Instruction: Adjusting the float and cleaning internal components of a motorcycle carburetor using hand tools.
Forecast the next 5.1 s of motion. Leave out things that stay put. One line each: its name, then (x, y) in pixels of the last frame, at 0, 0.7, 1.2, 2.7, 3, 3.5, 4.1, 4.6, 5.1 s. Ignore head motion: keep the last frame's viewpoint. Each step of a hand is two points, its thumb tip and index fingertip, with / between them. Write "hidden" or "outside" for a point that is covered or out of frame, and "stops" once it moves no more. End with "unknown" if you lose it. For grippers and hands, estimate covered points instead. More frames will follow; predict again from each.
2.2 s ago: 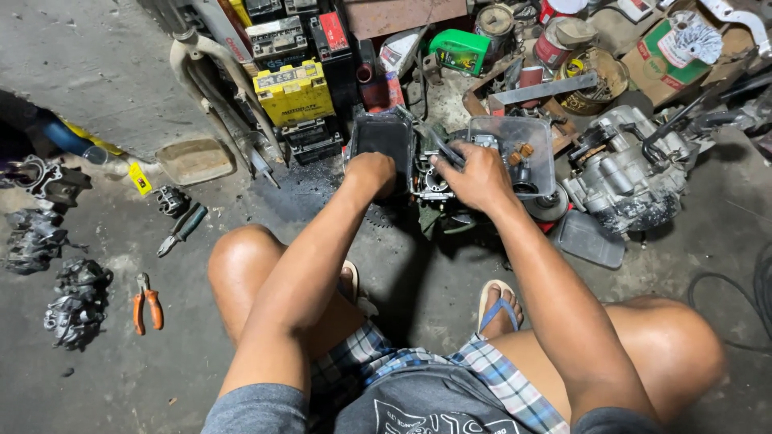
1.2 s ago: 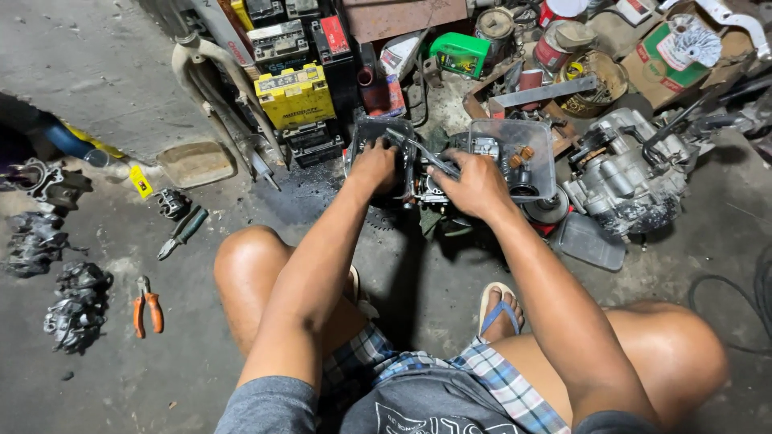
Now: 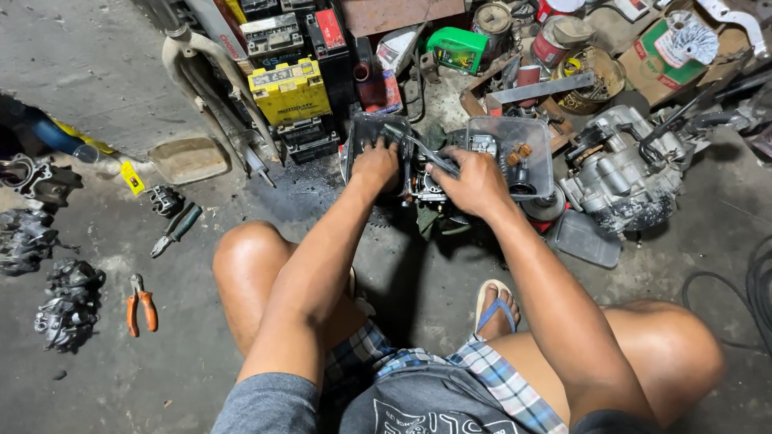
silver metal carburetor: (429, 183) (429, 183) (429, 183) (429, 183) (429, 183) (429, 183) (453, 164) stops
small dark-handled cleaning brush: (423, 149) (424, 147) (424, 147) (422, 148) (428, 143) (444, 128) (469, 104) (483, 108) (477, 104)
left hand: (402, 147)/(388, 144) (398, 157)/(393, 160) (391, 187)/(390, 173) (414, 188)/(397, 163) (415, 191)/(398, 157) (405, 175)/(397, 160) (465, 184)/(432, 136) (457, 184)/(438, 145) (455, 184)/(439, 146)
right hand: (435, 181)/(441, 168) (437, 180)/(442, 167) (435, 175)/(441, 163) (432, 176)/(437, 160) (438, 172)/(442, 157) (455, 156)/(462, 147) (479, 127)/(489, 121) (490, 134)/(498, 124) (481, 140)/(492, 130)

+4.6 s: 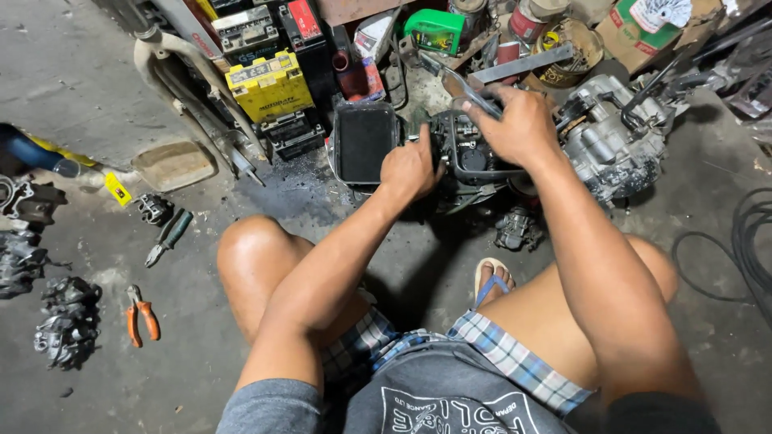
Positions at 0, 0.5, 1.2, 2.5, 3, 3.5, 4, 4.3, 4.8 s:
silver metal carburetor: (439, 145) (433, 144) (385, 106) (339, 102) (337, 105) (343, 104) (343, 103) stops
small dark-handled cleaning brush: (463, 87) (457, 83) (454, 78) (395, 113) (388, 109) (393, 116) (389, 109) (395, 106) (409, 104)
left hand: (444, 166)/(422, 129) (442, 166)/(424, 130) (397, 122)/(356, 86) (352, 116)/(310, 91) (357, 119)/(325, 97) (357, 117)/(335, 97) (364, 120)/(326, 79) (363, 119)/(322, 69) (350, 103)/(303, 69)
right hand: (472, 113)/(479, 102) (463, 120)/(473, 109) (458, 104)/(465, 93) (414, 131)/(422, 120) (412, 129)/(417, 114) (414, 134)/(419, 116) (410, 134)/(416, 115) (417, 130)/(430, 114) (429, 124)/(433, 106)

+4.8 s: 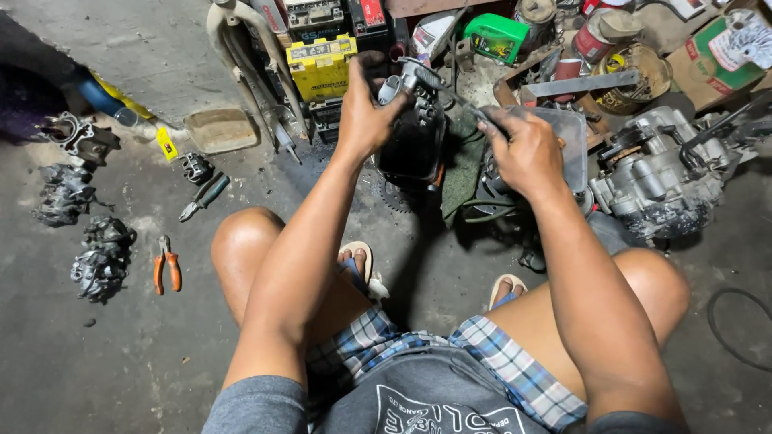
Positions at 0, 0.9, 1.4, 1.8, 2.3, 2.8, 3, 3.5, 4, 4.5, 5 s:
small dark-handled cleaning brush: (464, 105) (475, 108) (440, 168) (479, 115) (452, 111) (459, 105) (470, 102) (485, 99) (487, 86) (485, 79) (489, 84)
left hand: (406, 95)/(367, 55) (381, 75)/(373, 63) (395, 84)/(372, 60) (389, 75)/(365, 65) (405, 87)/(375, 83) (403, 79)/(380, 68) (405, 84)/(381, 67) (389, 72)/(385, 63) (386, 75)/(385, 69) (384, 73)/(379, 67) (384, 71)/(380, 60)
right hand: (482, 127)/(489, 111) (493, 128)/(500, 119) (451, 179)/(451, 161) (498, 131)/(505, 114) (472, 139)/(481, 119) (481, 127)/(487, 108) (486, 123)/(490, 107) (507, 121)/(512, 106) (505, 114)/(512, 97) (505, 113)/(513, 96) (512, 108)/(515, 89)

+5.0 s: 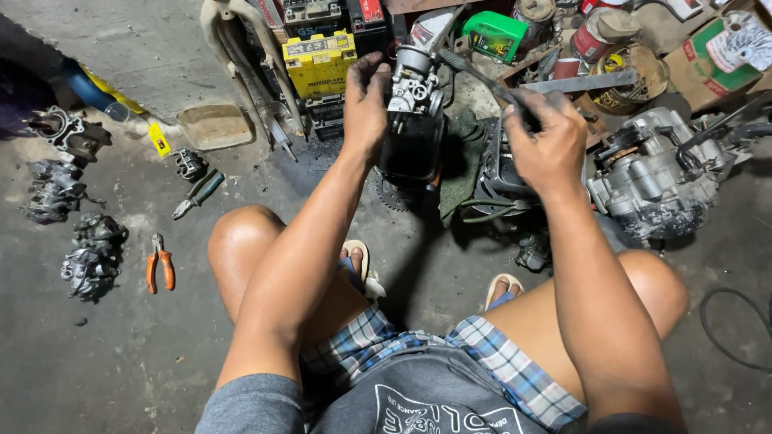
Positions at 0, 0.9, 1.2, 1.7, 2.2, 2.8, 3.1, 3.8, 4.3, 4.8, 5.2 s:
silver metal carburetor: (413, 82) (421, 92) (408, 74) (417, 76) (421, 80) (429, 86) (415, 79) (392, 67) (413, 76) (403, 71) (398, 70)
small dark-handled cleaning brush: (490, 84) (463, 100) (470, 96) (467, 94) (479, 99) (468, 104) (475, 112) (458, 142) (451, 110) (446, 122) (466, 105)
left hand: (383, 69)/(379, 57) (435, 108)/(411, 60) (413, 89)/(381, 42) (424, 102)/(394, 51) (424, 105)/(394, 59) (396, 119)/(417, 65) (417, 107)/(392, 57) (372, 67)/(364, 63) (400, 79)/(386, 78) (387, 73)/(380, 67) (383, 72)/(383, 69)
right hand: (513, 108)/(516, 90) (484, 129)/(493, 110) (494, 125)/(502, 112) (486, 125)/(498, 107) (497, 125)/(505, 112) (479, 130)/(493, 116) (489, 136)/(500, 123) (469, 156)/(472, 142) (475, 134)/(477, 111) (473, 145)/(472, 125) (488, 133)/(489, 121)

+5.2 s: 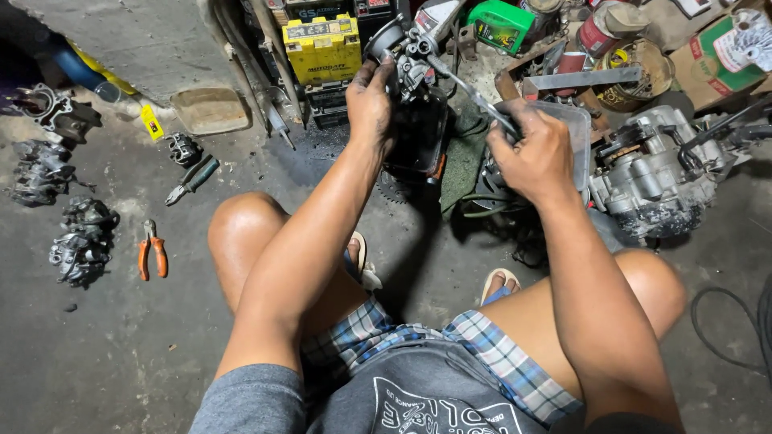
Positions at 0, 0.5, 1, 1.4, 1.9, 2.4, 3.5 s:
small dark-handled cleaning brush: (475, 96) (466, 97) (483, 94) (442, 119) (458, 129) (453, 128) (472, 100)
left hand: (390, 59)/(390, 56) (405, 61)/(386, 55) (396, 57)/(382, 54) (397, 59)/(384, 54) (390, 53)/(366, 44) (390, 47)/(364, 38) (400, 51)/(371, 30)
right hand: (497, 127)/(498, 114) (489, 126)/(491, 111) (503, 123)/(505, 108) (456, 153)/(467, 130) (468, 155)/(473, 143) (461, 152)/(466, 160) (484, 133)/(494, 113)

